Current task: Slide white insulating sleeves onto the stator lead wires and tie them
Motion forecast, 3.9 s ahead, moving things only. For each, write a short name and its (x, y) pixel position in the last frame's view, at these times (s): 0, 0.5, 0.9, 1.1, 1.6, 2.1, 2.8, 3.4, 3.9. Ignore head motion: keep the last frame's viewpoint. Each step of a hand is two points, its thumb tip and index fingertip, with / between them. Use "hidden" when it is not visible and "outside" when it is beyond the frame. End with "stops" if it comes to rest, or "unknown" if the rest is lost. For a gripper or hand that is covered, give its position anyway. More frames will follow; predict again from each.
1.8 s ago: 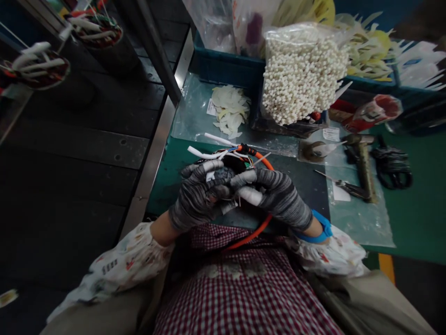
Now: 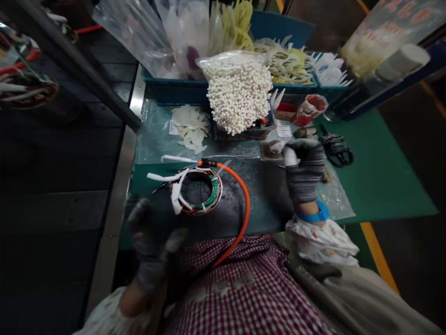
stator with orange cable: (197, 190) (200, 188) (204, 194) (209, 208) (209, 209) (224, 204) (240, 187) (230, 185) (228, 186)
small white glue bottle: (278, 147) (296, 142) (224, 219) (231, 235) (232, 235) (254, 222) (259, 196) (288, 138) (282, 146)
white cable tie: (203, 207) (202, 206) (204, 232) (219, 256) (224, 258) (237, 247) (252, 223) (235, 228) (208, 246)
right hand: (285, 147)/(287, 147) (284, 147)/(288, 149) (220, 228)/(215, 214) (230, 239)/(219, 230) (225, 231)/(226, 231) (243, 222)/(242, 215) (250, 196)/(254, 189) (290, 148)/(289, 137) (279, 172)/(270, 177)

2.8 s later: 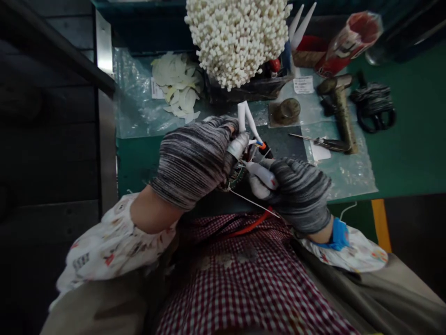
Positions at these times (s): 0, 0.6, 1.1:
stator with orange cable: (238, 163) (226, 161) (225, 162)
small white glue bottle: (261, 174) (307, 94) (297, 103)
white cable tie: (252, 203) (232, 208) (205, 226)
left hand: (247, 137)/(234, 136) (234, 162)/(227, 132) (237, 184)/(221, 132)
right hand: (250, 174)/(256, 164) (307, 109)/(307, 92) (290, 143)/(276, 150)

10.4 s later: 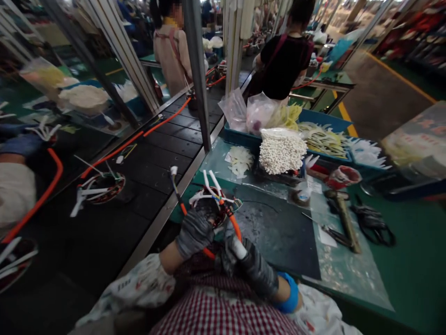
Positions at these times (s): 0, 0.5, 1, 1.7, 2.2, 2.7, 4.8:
stator with orange cable: (211, 210) (231, 209) (231, 211) (231, 207) (237, 205) (241, 204) (228, 207)
left hand: (216, 223)/(217, 213) (231, 225)/(237, 216) (224, 208)/(231, 218) (254, 201)/(262, 194) (258, 207)/(263, 194) (255, 232)/(251, 222) unknown
right hand: (231, 237)/(230, 266) (261, 215)/(260, 204) (240, 212)/(239, 216) (277, 214)/(277, 203) (265, 230)/(264, 224) (277, 202)/(274, 200) (221, 218)/(221, 210)

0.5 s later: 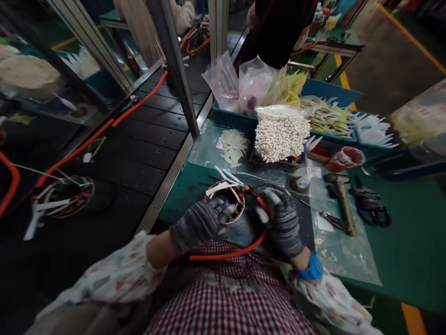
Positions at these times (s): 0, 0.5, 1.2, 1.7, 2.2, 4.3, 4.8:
stator with orange cable: (225, 202) (225, 204) (225, 201) (230, 201) (235, 199) (222, 201) (231, 219)
left hand: (226, 219)/(232, 208) (217, 203)/(225, 212) (250, 193)/(258, 184) (254, 203)/(260, 186) (252, 230)/(247, 218) unknown
right hand: (258, 206)/(257, 194) (234, 204)/(233, 208) (274, 204)/(275, 193) (262, 228)/(261, 222) (276, 195)/(272, 193) (214, 213)/(214, 205) (231, 237)/(218, 230)

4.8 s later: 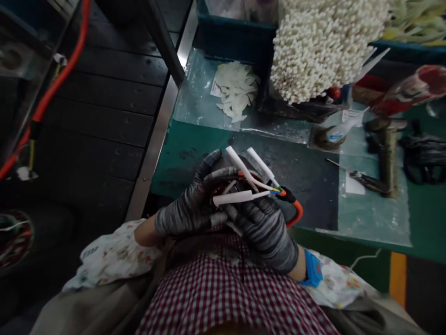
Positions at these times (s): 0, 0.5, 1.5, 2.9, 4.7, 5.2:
stator with orange cable: (236, 191) (246, 190) (252, 191) (226, 164) stops
white cable tie: hidden hidden hidden hidden (223, 156) (237, 183)
left hand: (228, 210)/(236, 172) (241, 212)/(259, 180) (252, 210)/(240, 175) (216, 166)/(223, 143) (236, 187)/(239, 181) (239, 186)/(233, 179)
right hand: (236, 210)/(220, 204) (249, 202)/(264, 169) unknown

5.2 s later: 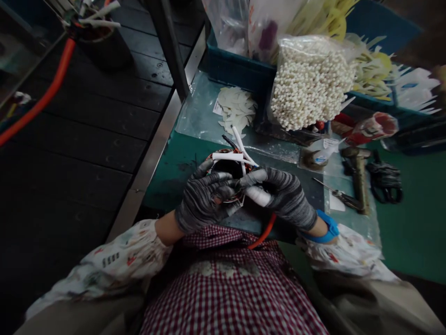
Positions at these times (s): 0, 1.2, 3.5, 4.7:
white cable tie: (238, 198) (242, 199) (267, 159) (270, 158)
white cable tie: hidden hidden (244, 216) (235, 198)
left hand: (239, 200)/(233, 194) (207, 190)/(224, 193) (227, 194)/(221, 189) (231, 198)/(224, 187)
right hand: (243, 188)/(241, 186) (233, 173)/(235, 152) (287, 249)/(252, 240) (238, 191)/(234, 188)

